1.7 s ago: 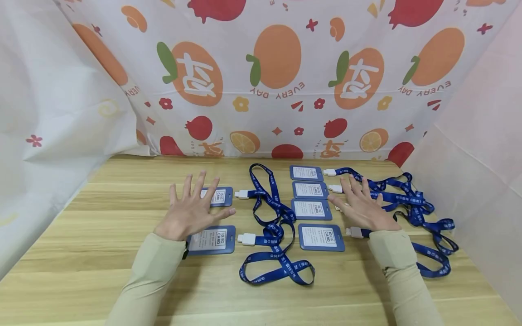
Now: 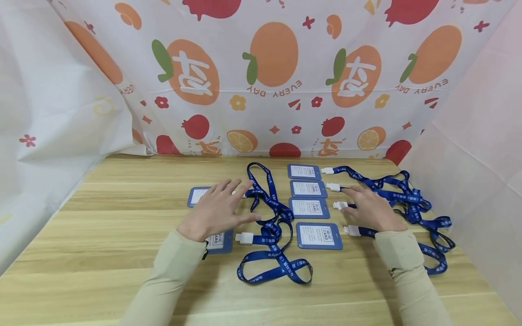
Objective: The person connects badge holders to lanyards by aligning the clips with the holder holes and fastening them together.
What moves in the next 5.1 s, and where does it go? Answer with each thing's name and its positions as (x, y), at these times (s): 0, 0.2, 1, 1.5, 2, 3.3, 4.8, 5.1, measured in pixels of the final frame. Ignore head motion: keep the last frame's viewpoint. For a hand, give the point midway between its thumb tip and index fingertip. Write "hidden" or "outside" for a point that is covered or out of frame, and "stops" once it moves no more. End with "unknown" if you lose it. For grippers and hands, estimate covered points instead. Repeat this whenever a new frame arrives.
left hand: (242, 199) (245, 202) (265, 212) (273, 219) (280, 226) (296, 237) (294, 240) (292, 241)
right hand: (330, 200) (329, 201) (330, 205) (333, 206) (333, 210) (333, 225) (338, 233) (336, 232)

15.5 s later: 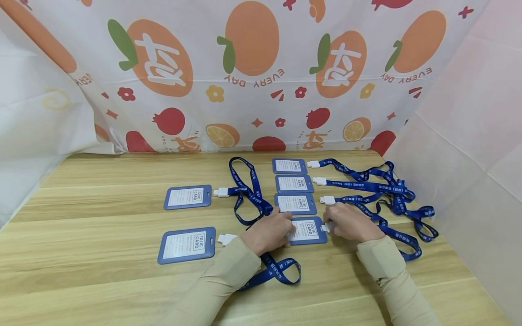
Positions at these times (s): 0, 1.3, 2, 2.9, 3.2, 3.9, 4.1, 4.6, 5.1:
left hand: (279, 241) (279, 242) (278, 241) (278, 241) (277, 240) (281, 231) (280, 226) (281, 215) (279, 209)
right hand: (315, 226) (314, 226) (313, 230) (314, 232) (313, 232) (313, 226) (312, 221) (310, 214) (313, 207)

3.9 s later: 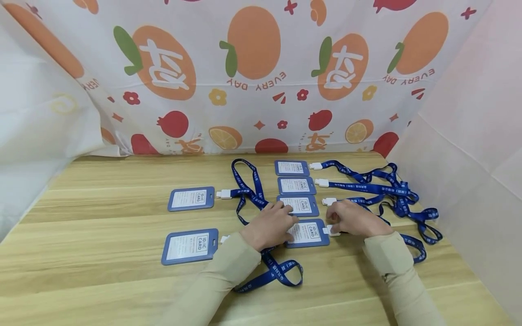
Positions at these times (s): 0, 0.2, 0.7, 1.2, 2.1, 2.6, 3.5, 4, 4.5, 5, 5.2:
left hand: (283, 233) (282, 228) (283, 217) (281, 211) (279, 209) (279, 212) stops
right hand: (315, 228) (314, 223) (312, 216) (315, 209) (317, 200) (315, 198) (311, 204) stops

